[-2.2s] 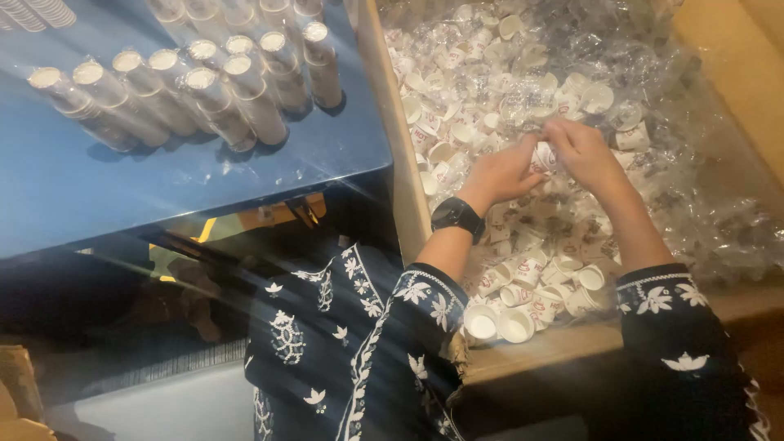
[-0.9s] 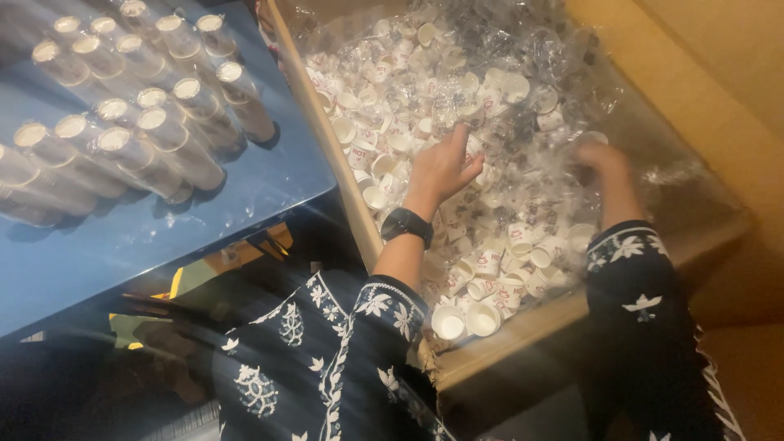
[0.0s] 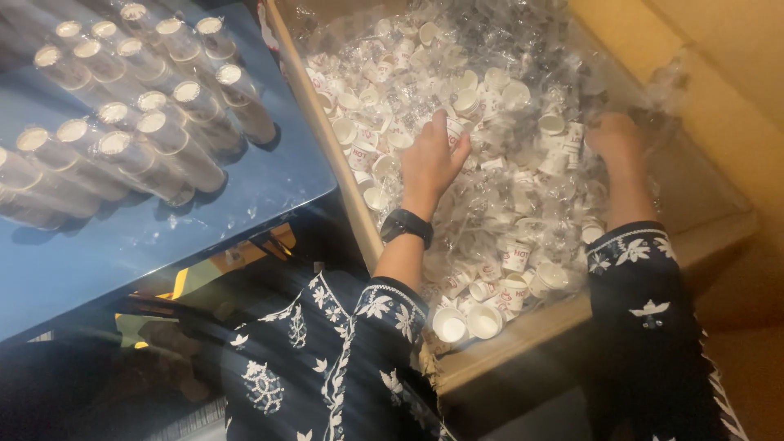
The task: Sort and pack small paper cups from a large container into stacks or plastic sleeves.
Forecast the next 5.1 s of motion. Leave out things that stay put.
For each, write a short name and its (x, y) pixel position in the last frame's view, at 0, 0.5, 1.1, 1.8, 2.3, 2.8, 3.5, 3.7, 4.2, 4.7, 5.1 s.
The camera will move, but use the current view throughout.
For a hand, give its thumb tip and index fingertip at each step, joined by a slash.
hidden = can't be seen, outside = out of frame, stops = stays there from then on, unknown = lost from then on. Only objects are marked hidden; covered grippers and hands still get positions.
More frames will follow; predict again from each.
stack of white paper cups: (453, 130) (460, 135) (476, 142) (476, 147) (472, 139) (466, 142) (472, 133) (467, 132) (468, 147) stops
crumpled clear plastic sleeve: (655, 98) (629, 149) stops
small white paper cup: hidden (491, 166) (485, 138) hidden hidden hidden hidden hidden hidden hidden hidden
small white paper cup: hidden hidden hidden hidden hidden (532, 98) (525, 90) (477, 127) hidden hidden hidden
left hand: (466, 135)/(443, 113) (471, 144)/(449, 125) (488, 159)/(472, 126) (477, 165)/(467, 132) (471, 158)/(469, 120) (467, 151)/(454, 129) (473, 153)/(460, 119) (475, 146)/(457, 112) (475, 168)/(461, 116) (470, 155)/(451, 135) (474, 167)/(456, 122)
right hand: (596, 131)/(592, 122) (502, 168)/(507, 173) (497, 137)/(481, 109) (498, 126)/(491, 103) (539, 141)/(543, 119) (539, 137)/(528, 113) (534, 109)/(524, 99) (495, 124)/(488, 128) (467, 146)/(473, 152) (506, 165)/(497, 160) (506, 144)/(498, 140)

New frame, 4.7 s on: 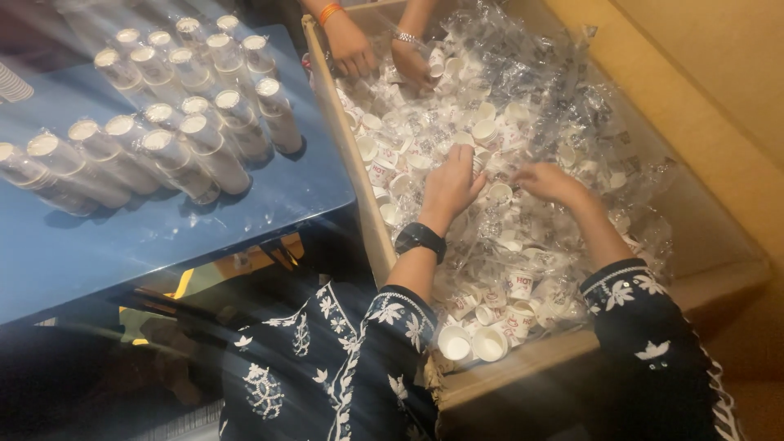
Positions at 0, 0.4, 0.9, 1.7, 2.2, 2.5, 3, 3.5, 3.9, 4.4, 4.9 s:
stack of white paper cups: (475, 163) (479, 165) (481, 169) (472, 170) (476, 170) (481, 175) (482, 175) (468, 167) (478, 167) (488, 185) (478, 160)
small white paper cup: hidden (504, 155) (491, 167) hidden hidden hidden hidden hidden hidden hidden hidden
small white paper cup: hidden hidden hidden hidden (491, 223) (504, 183) (488, 172) hidden hidden hidden hidden
small white paper cup: hidden hidden hidden hidden hidden hidden hidden (507, 212) (520, 141) (496, 185) hidden
left hand: (486, 173)/(469, 153) (489, 185)/(474, 140) (486, 180)/(473, 153) (484, 181)/(470, 152) (484, 182)/(471, 151) (490, 186)/(475, 148) (493, 189)/(486, 152) (484, 167)/(467, 157) (494, 172)/(476, 159) (504, 204)/(499, 154) (485, 178)/(469, 152)
right hand: (519, 186)/(510, 181) (520, 165)/(513, 161) (501, 157)/(492, 164) (503, 201)/(505, 220) (502, 238)/(505, 230) (504, 184)/(506, 188) (489, 172)/(485, 184) (511, 218)/(515, 214) (532, 140)/(522, 138) (491, 188)/(488, 175) (496, 226)/(491, 215)

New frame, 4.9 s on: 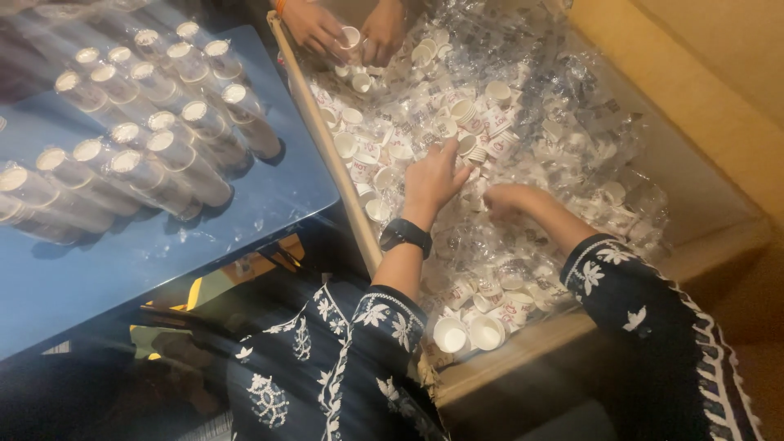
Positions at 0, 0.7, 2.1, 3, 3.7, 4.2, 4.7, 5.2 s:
stack of white paper cups: (463, 149) (459, 149) (460, 150) (467, 166) (467, 158) stops
small white paper cup: hidden (467, 202) (490, 159) (476, 166) hidden hidden hidden hidden
left hand: (472, 167)/(453, 142) (470, 169)/(451, 150) (472, 173)/(451, 146) (490, 182)/(477, 125) (485, 174)/(454, 118) (474, 167)/(454, 134) (477, 168)/(461, 137) (475, 170)/(460, 143)
right hand: (491, 213)/(485, 203) (470, 218)/(464, 209) (506, 146)/(507, 139) (485, 166)/(469, 155) (479, 148)/(478, 164) (488, 154)/(496, 157) (475, 150)/(470, 163) (491, 183)/(496, 179)

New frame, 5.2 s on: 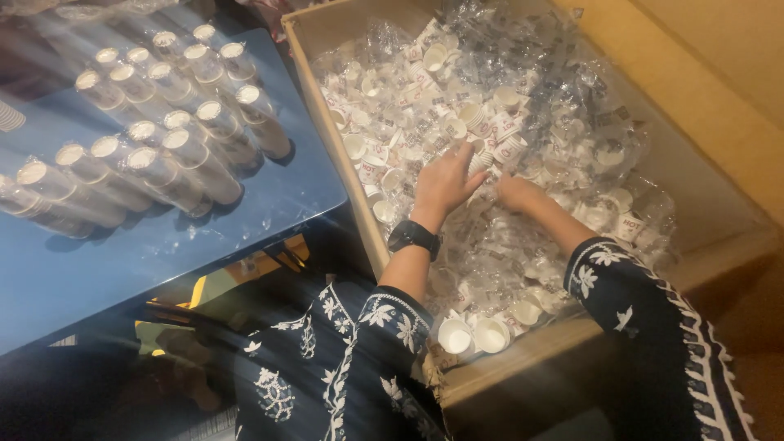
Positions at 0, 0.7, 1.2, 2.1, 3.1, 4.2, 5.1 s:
left hand: (486, 174)/(471, 146) (484, 174)/(467, 151) (483, 185)/(476, 139) (480, 180)/(468, 151) (490, 187)/(469, 131) (475, 164)/(455, 141) (478, 178)/(458, 157)
right hand: (501, 187)/(506, 183) (516, 186)/(530, 185) (487, 192)/(478, 191) (505, 191)/(507, 193) (483, 152)/(483, 158) (481, 192)/(472, 188) (503, 179)/(509, 173)

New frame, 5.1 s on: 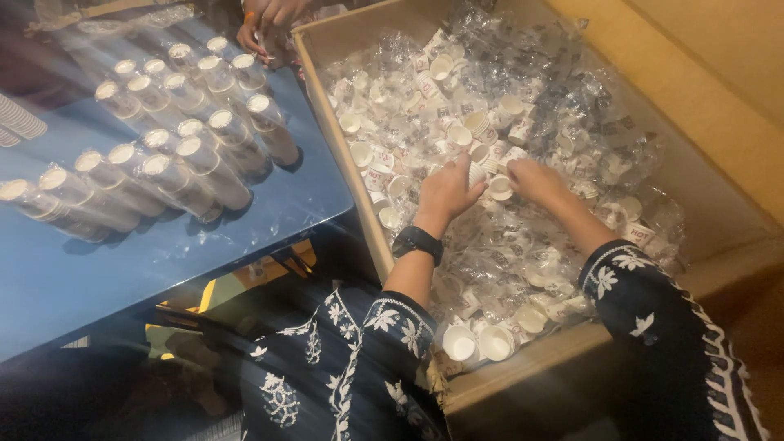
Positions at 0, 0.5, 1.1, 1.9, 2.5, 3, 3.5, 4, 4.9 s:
small white paper cup: (500, 187) (505, 186) (498, 163) hidden hidden hidden hidden hidden hidden
small white paper cup: hidden hidden hidden (502, 183) (504, 182) (514, 163) (496, 159) hidden hidden
left hand: (484, 183)/(465, 161) (485, 183)/(465, 163) (491, 192)/(490, 146) (491, 186)/(496, 143) (493, 184)/(495, 142) (496, 186)/(497, 145) (493, 180)/(469, 145) (480, 189)/(468, 152) (489, 200)/(472, 143)
right hand: (510, 184)/(516, 178) (511, 178)/(517, 173) (494, 160)/(492, 159) (513, 194)/(517, 194) (511, 199)/(511, 199) (526, 157)/(527, 167) (499, 158)/(496, 168) (525, 207)/(521, 204) (486, 167)/(478, 153)

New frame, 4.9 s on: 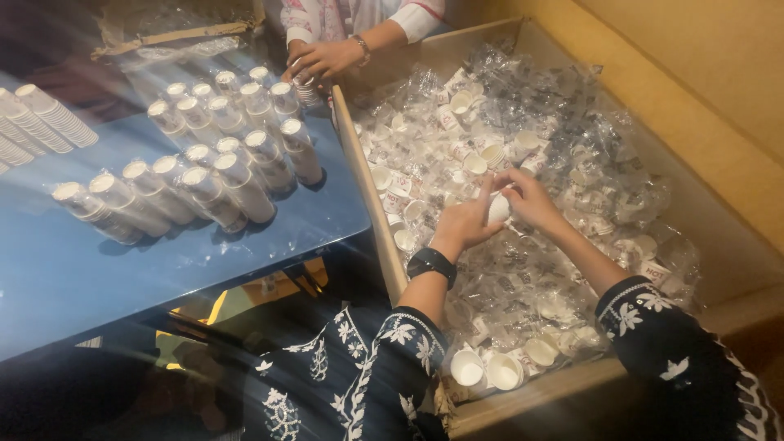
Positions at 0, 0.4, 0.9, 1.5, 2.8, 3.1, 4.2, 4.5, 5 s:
stack of white paper cups: (496, 208) (499, 200) (500, 199) (502, 198) (487, 182) (489, 191) (461, 178) (466, 176) (469, 187)
small white paper cup: hidden hidden (524, 222) (536, 185) hidden hidden hidden hidden hidden
small white paper cup: (467, 367) (467, 367) (467, 367) (467, 367) (467, 367) (467, 367) (467, 367) (459, 347) (470, 259)
left hand: (503, 225)/(488, 170) (498, 219)/(495, 179) (500, 217)/(494, 179) (502, 215)/(493, 183) (488, 196)/(478, 161) (490, 206)/(482, 171) (468, 189)/(450, 156) (478, 186)/(452, 150) (477, 202)/(464, 162)
right hand: (500, 193)/(492, 179) (514, 179)/(516, 173) (525, 229)/(524, 228) (537, 175)/(541, 183) (512, 212)/(515, 205) (500, 181)/(499, 187) (470, 212)/(478, 221) (456, 333)/(453, 330) (471, 258)/(461, 253)

